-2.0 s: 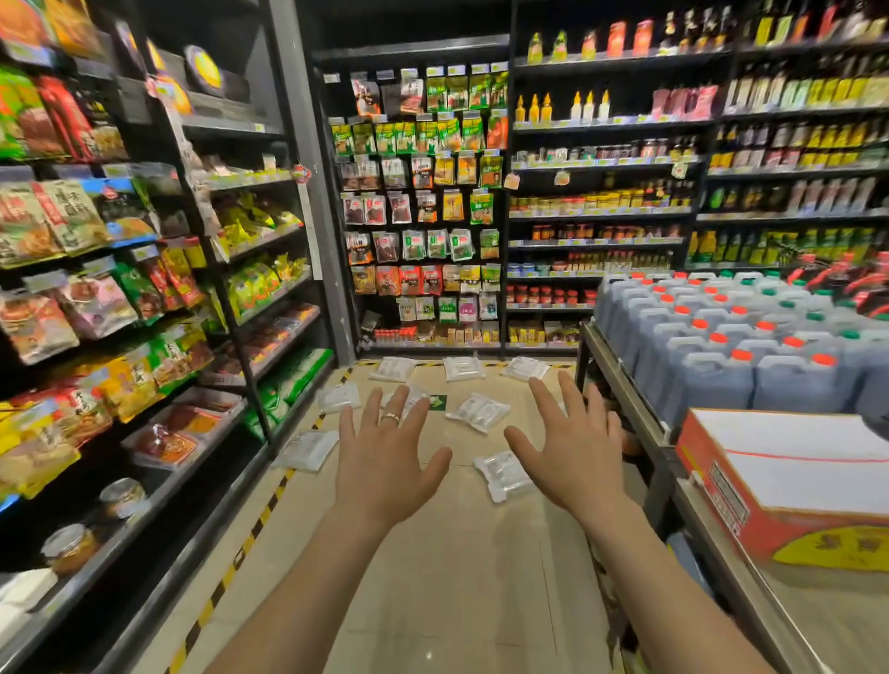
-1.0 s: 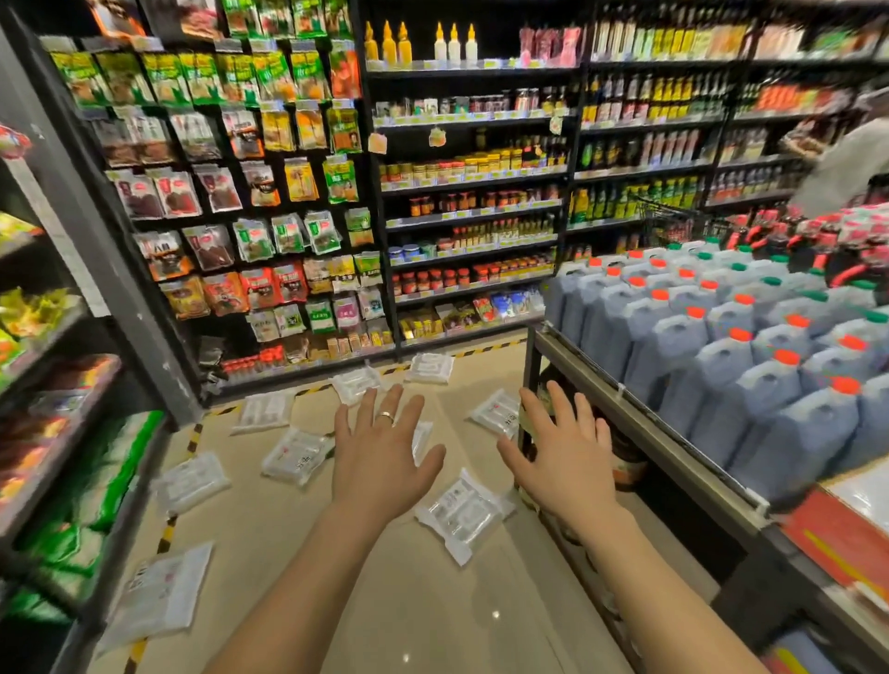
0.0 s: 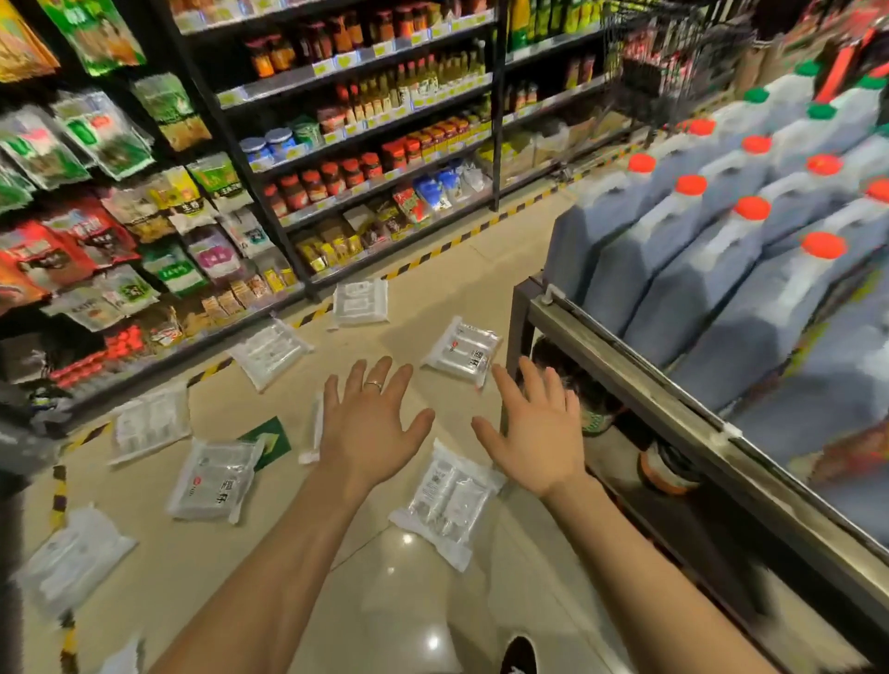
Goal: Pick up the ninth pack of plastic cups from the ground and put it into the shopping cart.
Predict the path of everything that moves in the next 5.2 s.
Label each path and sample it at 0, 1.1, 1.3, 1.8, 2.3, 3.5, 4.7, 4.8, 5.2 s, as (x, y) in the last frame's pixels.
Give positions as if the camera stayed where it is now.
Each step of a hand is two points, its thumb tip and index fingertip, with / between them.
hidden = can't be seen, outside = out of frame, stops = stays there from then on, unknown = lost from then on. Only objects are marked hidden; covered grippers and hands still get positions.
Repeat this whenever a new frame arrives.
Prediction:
clear pack of plastic cups: (449, 503) (449, 503) (448, 503) (432, 464) (390, 342) outside hidden hidden hidden
left hand: (430, 403)/(409, 358) (426, 466)/(424, 450) (426, 477)/(422, 460) (405, 452)/(399, 433) (349, 335)/(337, 309) outside unknown
right hand: (476, 412)/(499, 358) (461, 496)/(478, 482) (461, 508)/(482, 496) (443, 471)/(464, 457) (401, 352)/(429, 330) (456, 14)/outside unknown

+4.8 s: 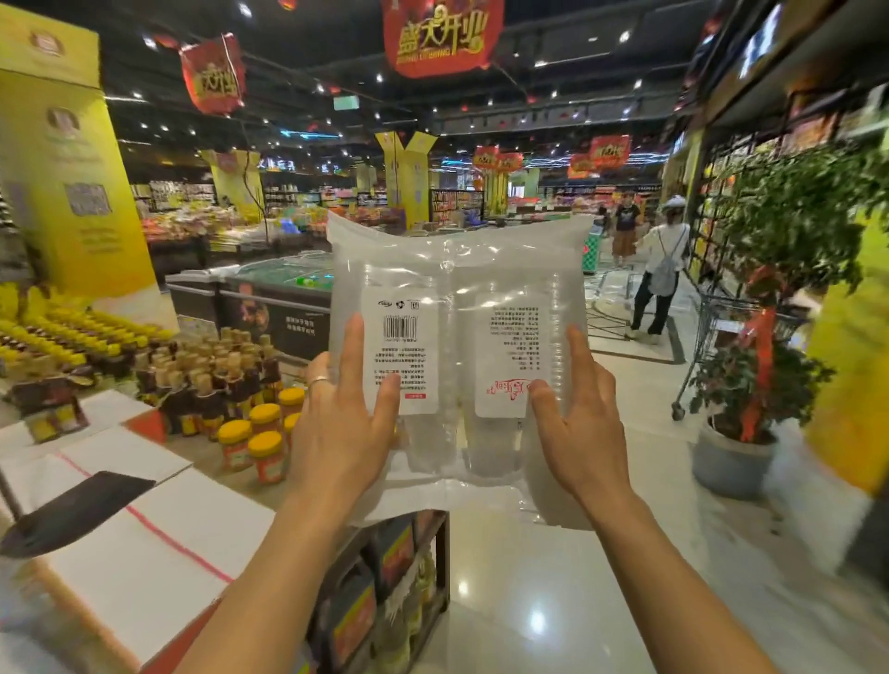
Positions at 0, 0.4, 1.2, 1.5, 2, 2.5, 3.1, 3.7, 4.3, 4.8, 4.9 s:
clear pack of plastic cups: (457, 364) (462, 316) (550, 284) (593, 267) (602, 258) (588, 247) (584, 244) (560, 243) (533, 240) (520, 250) (518, 255)
left hand: (394, 367)/(359, 309) (415, 314)/(392, 271) (526, 277)/(513, 251) (570, 263)/(558, 240) (581, 255)/(571, 236) (571, 246)/(563, 230) (571, 244)/(566, 231) (551, 244)/(544, 234) (525, 241)/(519, 233) (514, 254)/(505, 247) (513, 258)/(503, 252)
right hand: (541, 374)/(575, 319) (518, 325)/(547, 284) (587, 288)/(610, 265) (624, 271)/(644, 249) (626, 259)/(643, 241) (608, 248)/(622, 234) (601, 244)/(610, 234) (575, 242)/(581, 232) (545, 239)/(550, 230) (530, 243)/(530, 235) (527, 247)/(526, 239)

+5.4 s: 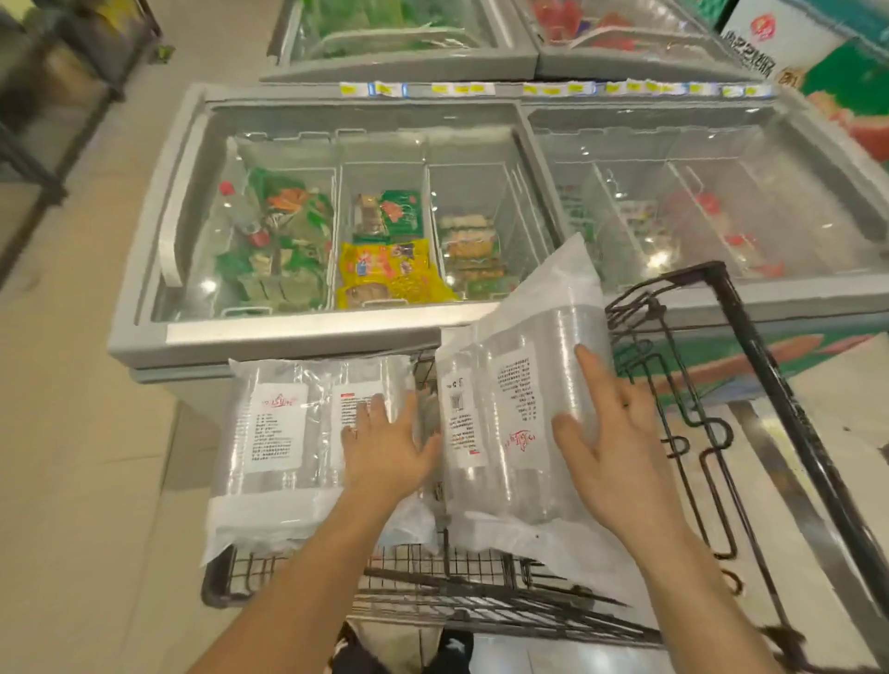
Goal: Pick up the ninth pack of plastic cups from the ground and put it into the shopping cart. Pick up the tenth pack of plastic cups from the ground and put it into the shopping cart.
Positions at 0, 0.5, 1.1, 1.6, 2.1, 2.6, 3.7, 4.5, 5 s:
clear pack of plastic cups: (525, 424) (442, 402) (441, 407) (441, 392) (441, 392) hidden hidden hidden hidden
left hand: (435, 431)/(406, 387) (403, 444)/(389, 411) (393, 443)/(376, 401) (224, 410)/(186, 359) unknown
right hand: (550, 412)/(575, 344) (420, 410)/(437, 364) (411, 414)/(435, 368) (270, 387)/(294, 317) outside unknown

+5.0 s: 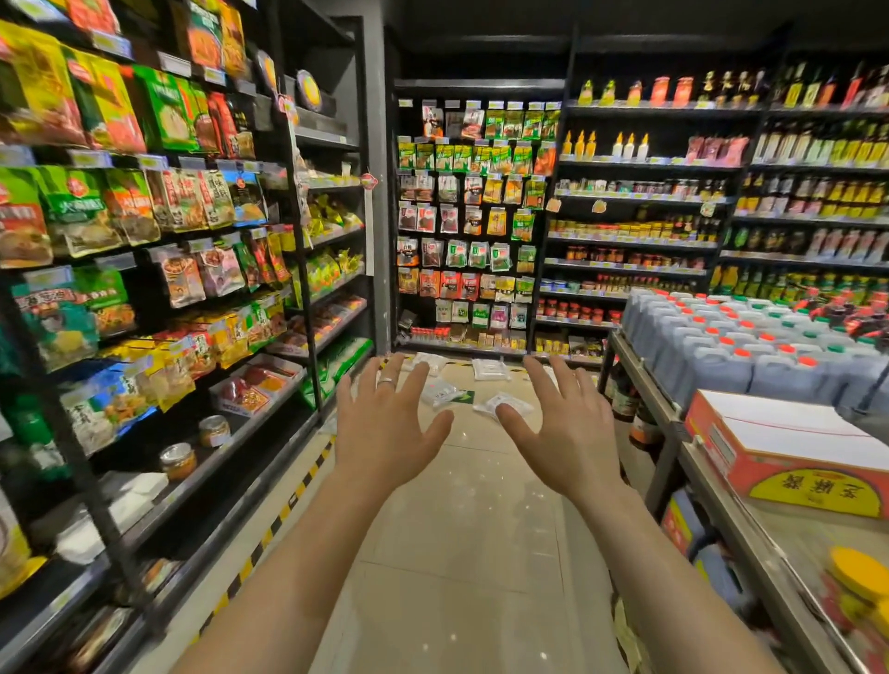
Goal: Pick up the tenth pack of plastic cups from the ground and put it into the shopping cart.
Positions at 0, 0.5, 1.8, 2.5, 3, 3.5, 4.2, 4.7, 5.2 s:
clear pack of plastic cups: (329, 422) (329, 422) (329, 422) (329, 422) (329, 422) (329, 422) (352, 422) (360, 407) (381, 321)
left hand: (447, 399)/(424, 349) (411, 325)/(393, 298) (379, 269)/(369, 258) (378, 265)/(365, 260) (353, 298)/(340, 299) (346, 348)/(333, 351) (341, 418)/(330, 423) (352, 402)/(340, 407) (372, 318)/(362, 316)
right hand: (501, 396)/(528, 348) (451, 320)/(463, 295) (399, 266)/(404, 253) (393, 261)/(390, 254) (368, 289)/(362, 286) (360, 339)/(356, 340) (357, 403)/(353, 400) (366, 392)/(363, 387) (393, 312)/(395, 307)

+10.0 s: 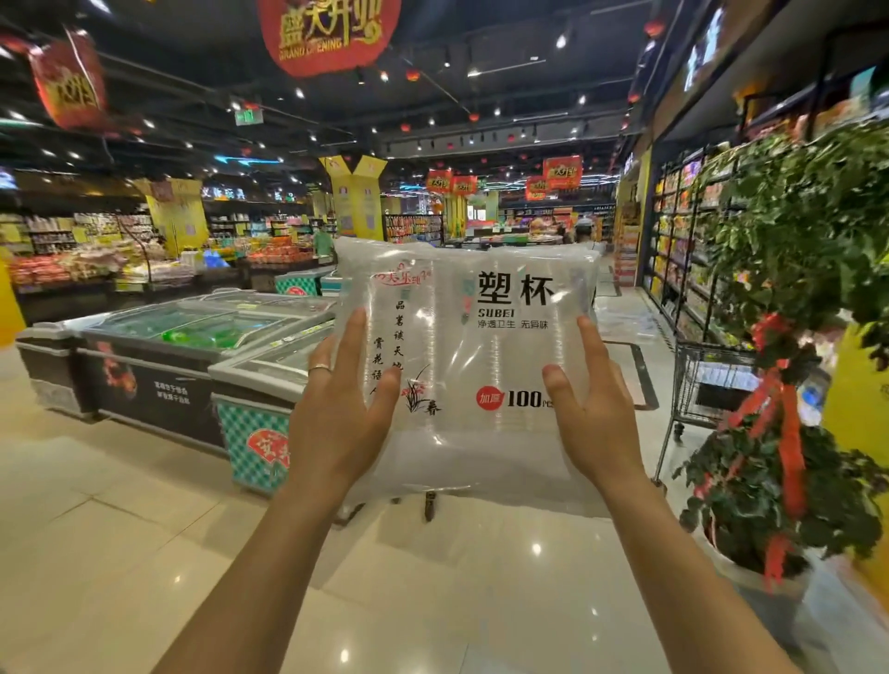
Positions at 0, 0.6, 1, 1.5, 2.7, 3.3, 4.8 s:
clear pack of plastic cups: (469, 368) (517, 298) (499, 275) (489, 264) (458, 281) (444, 301) (460, 358)
left hand: (398, 355)/(361, 299) (478, 293)/(456, 261) (470, 273)/(454, 251) (466, 265)/(455, 247) (445, 285)/(434, 277) (442, 319)/(420, 310) (431, 364)/(420, 363)
right hand: (555, 357)/(585, 306) (561, 292)/(576, 263) (532, 269)/(543, 248) (520, 260)/(524, 245) (473, 277)/(476, 267) (459, 299)/(452, 286) (467, 358)/(455, 359)

